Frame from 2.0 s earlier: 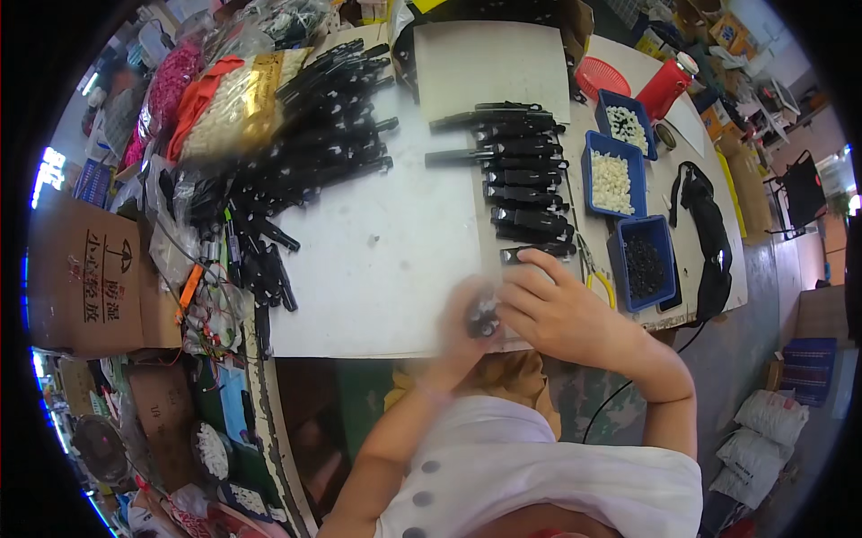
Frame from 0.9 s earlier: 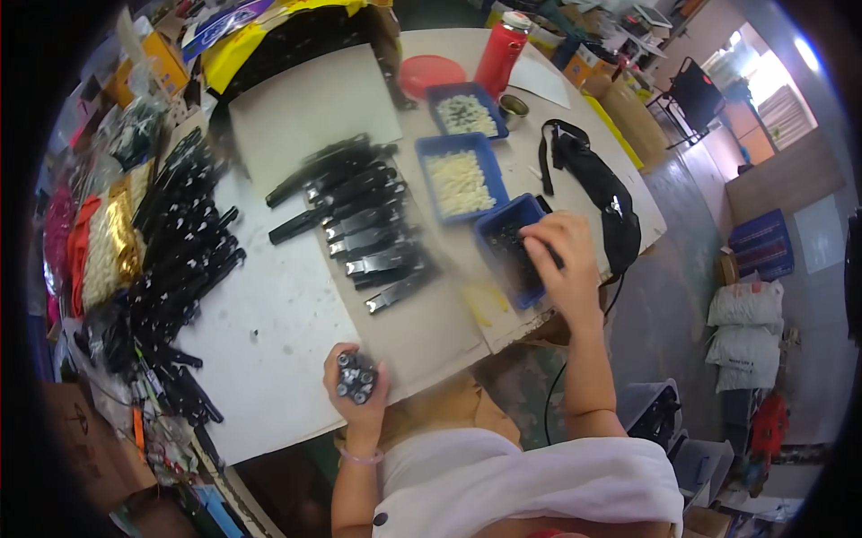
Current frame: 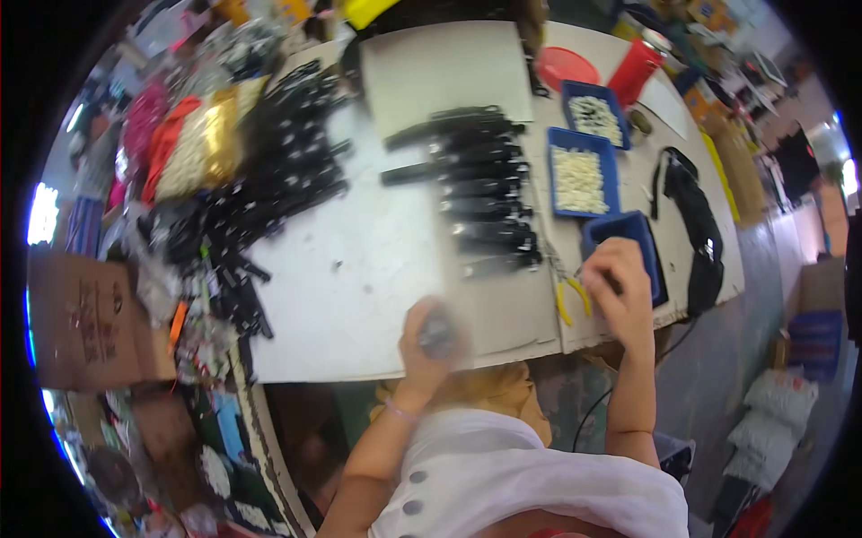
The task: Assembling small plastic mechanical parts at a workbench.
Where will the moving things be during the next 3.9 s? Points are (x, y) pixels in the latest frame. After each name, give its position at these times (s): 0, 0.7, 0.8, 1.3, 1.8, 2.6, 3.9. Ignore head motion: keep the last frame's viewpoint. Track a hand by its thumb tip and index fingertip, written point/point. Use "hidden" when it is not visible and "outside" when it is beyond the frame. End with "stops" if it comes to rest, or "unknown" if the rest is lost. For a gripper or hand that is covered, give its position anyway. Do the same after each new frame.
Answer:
bundle of black plastic handles: (436, 335) (447, 329) (448, 330) (452, 331) (454, 333) (424, 334) (428, 332)
left hand: (457, 331)/(433, 302) (464, 324)/(448, 300) (468, 330)/(448, 305) (478, 344)/(453, 302) (472, 336)/(449, 300) (451, 330)/(428, 307) (456, 330)/(425, 301)
right hand: (586, 275)/(589, 270) (461, 350)/(446, 340) (461, 351)/(447, 344) (463, 347)/(450, 337) (493, 326)/(469, 319) (620, 270)/(622, 263) (608, 272)/(613, 268)

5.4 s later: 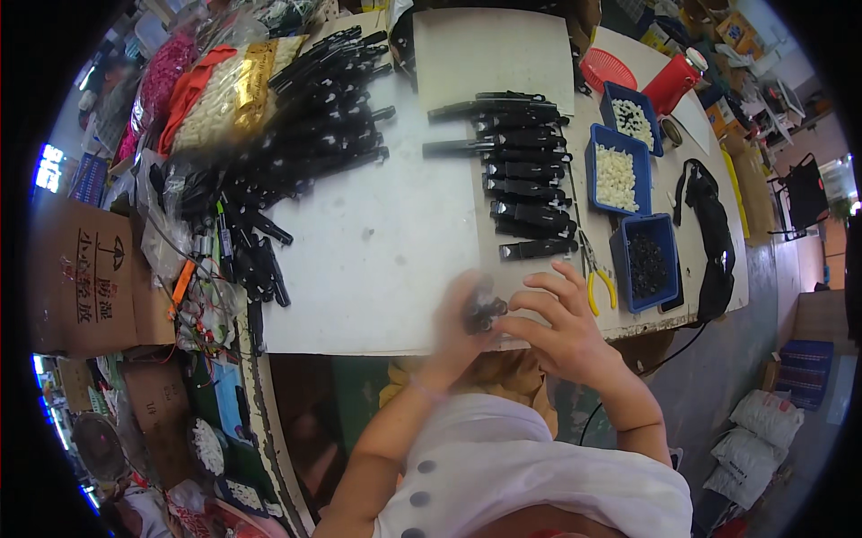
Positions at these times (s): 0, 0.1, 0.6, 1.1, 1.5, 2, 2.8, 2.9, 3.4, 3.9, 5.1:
bundle of black plastic handles: (483, 309) (481, 311) (474, 312) (468, 312) (483, 311) (486, 317) (477, 318) (478, 313) (530, 317) (537, 319) (536, 323)
left hand: (509, 318)/(476, 275) (507, 318)/(475, 275) (490, 312)/(468, 275) (486, 311)/(466, 278) (499, 313)/(477, 276) (509, 319)/(483, 277) (490, 312)/(474, 283) (495, 310)/(478, 280) (540, 313)/(529, 280) (551, 328)/(536, 285) (544, 329)/(538, 289)
right hand: (526, 334)/(504, 321) (521, 334)/(500, 323) (635, 187)/(633, 178) (614, 179)/(621, 177) (556, 261)/(546, 249) (501, 291)/(504, 286) (531, 273)/(531, 275) (605, 179)/(607, 178) (618, 179)/(615, 178) (567, 325)/(571, 313) (574, 350)/(582, 341)

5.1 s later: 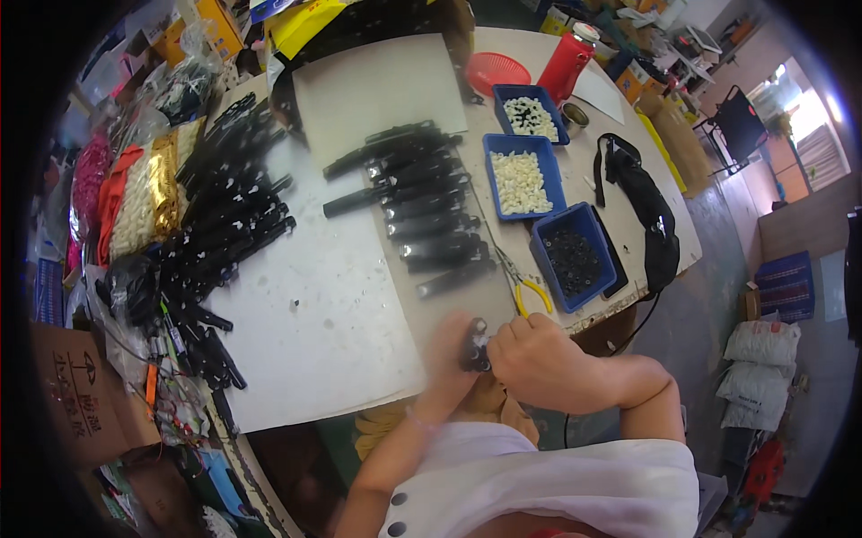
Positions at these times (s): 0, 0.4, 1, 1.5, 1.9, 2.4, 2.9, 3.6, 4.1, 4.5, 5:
left hand: (487, 350)/(467, 316) (485, 346)/(458, 310) (488, 347)/(460, 310) (494, 348)/(467, 309) (496, 350)/(470, 312) (484, 341)/(467, 313) (488, 337)/(467, 309) (479, 330)/(451, 303) (500, 351)/(464, 307) (495, 351)/(458, 307) (491, 349)/(465, 307)
right hand: (515, 368)/(519, 357) (508, 232)/(513, 225) (521, 195)/(521, 196) (480, 359)/(483, 348) (476, 357)/(475, 344) (482, 370)/(479, 353) (460, 356)/(462, 349) (525, 181)/(527, 179) (485, 369)/(495, 352) (475, 363)/(488, 354) (496, 369)/(495, 357)

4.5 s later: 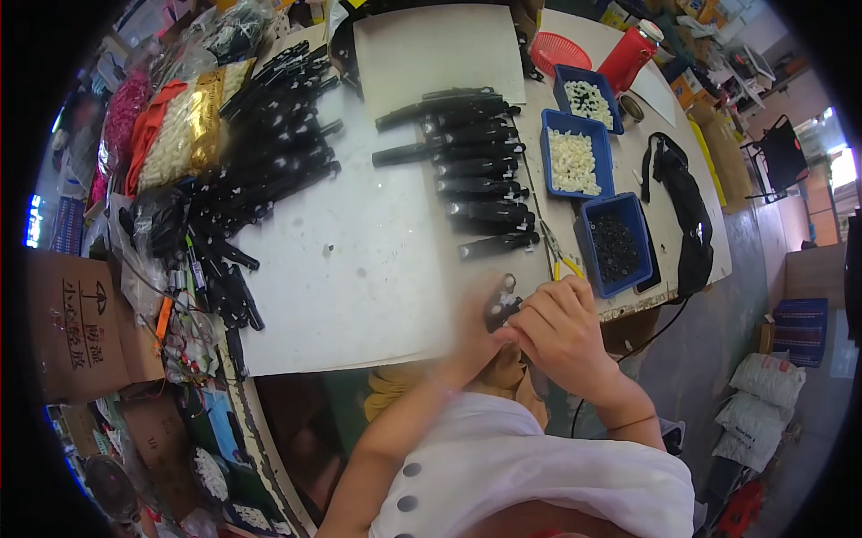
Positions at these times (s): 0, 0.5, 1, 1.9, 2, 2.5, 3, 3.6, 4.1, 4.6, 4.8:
bundle of black plastic handles: (502, 305) (504, 306) (497, 302) (491, 155) stops
bundle of black plastic handles: hidden hidden hidden hidden hidden (293, 173) (385, 288) (411, 320) (478, 322) (494, 320) (495, 320)
left hand: (525, 326)/(496, 275) (520, 324)/(503, 276) (514, 315)/(492, 267) (437, 179)/(437, 127) (340, 190)/(347, 129) (287, 192)/(288, 156) (410, 293)/(383, 256) (449, 316)/(422, 292) (500, 319)/(483, 292) (513, 328)/(493, 286) (514, 326)/(496, 284)
right hand: (508, 333)/(524, 325) (528, 342)/(530, 330) (516, 332)/(526, 329) (504, 332)/(516, 331) (504, 333)/(515, 334) (430, 342)/(443, 338) (419, 329)/(420, 282) (577, 277)/(591, 255) (604, 266)/(609, 261) (537, 304)/(539, 297) (523, 304)/(514, 296)

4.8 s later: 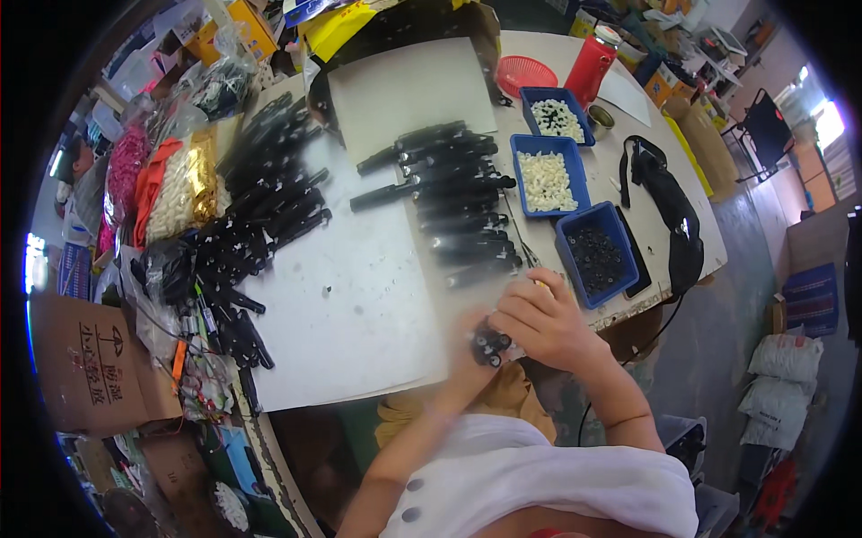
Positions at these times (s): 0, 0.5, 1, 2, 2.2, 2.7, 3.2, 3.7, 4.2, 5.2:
right hand: (509, 325)/(498, 318) (524, 338)/(509, 327) (525, 331)/(514, 328) (520, 332)/(508, 326) (520, 332)/(509, 327) (624, 266)/(630, 262) (600, 278)/(604, 273) (601, 275)/(603, 269) (606, 276)/(609, 270) (537, 342)/(532, 332)

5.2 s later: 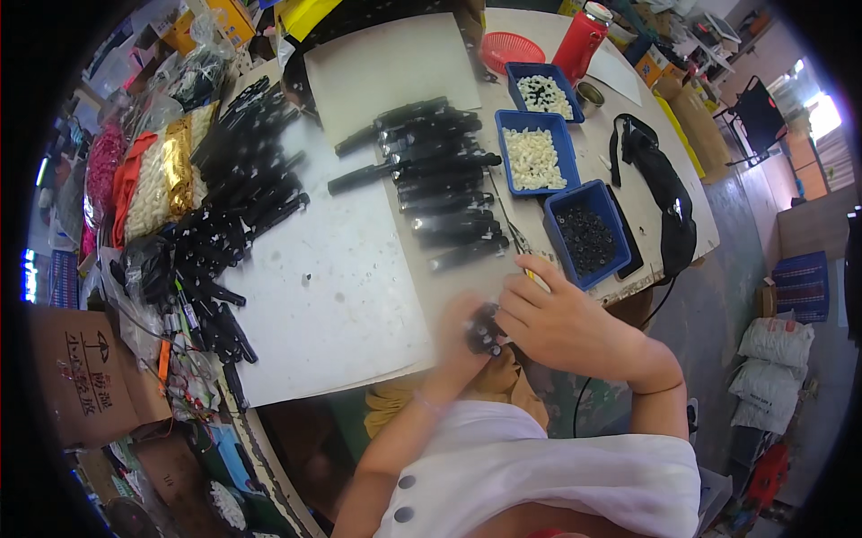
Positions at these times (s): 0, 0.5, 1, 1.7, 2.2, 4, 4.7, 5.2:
right hand: (526, 327)/(520, 317) (536, 335)/(520, 326) (530, 327)/(521, 325) (603, 255)/(604, 245) (582, 253)/(585, 245) (502, 316)/(488, 321) (503, 313)/(493, 319) (602, 243)/(607, 231)

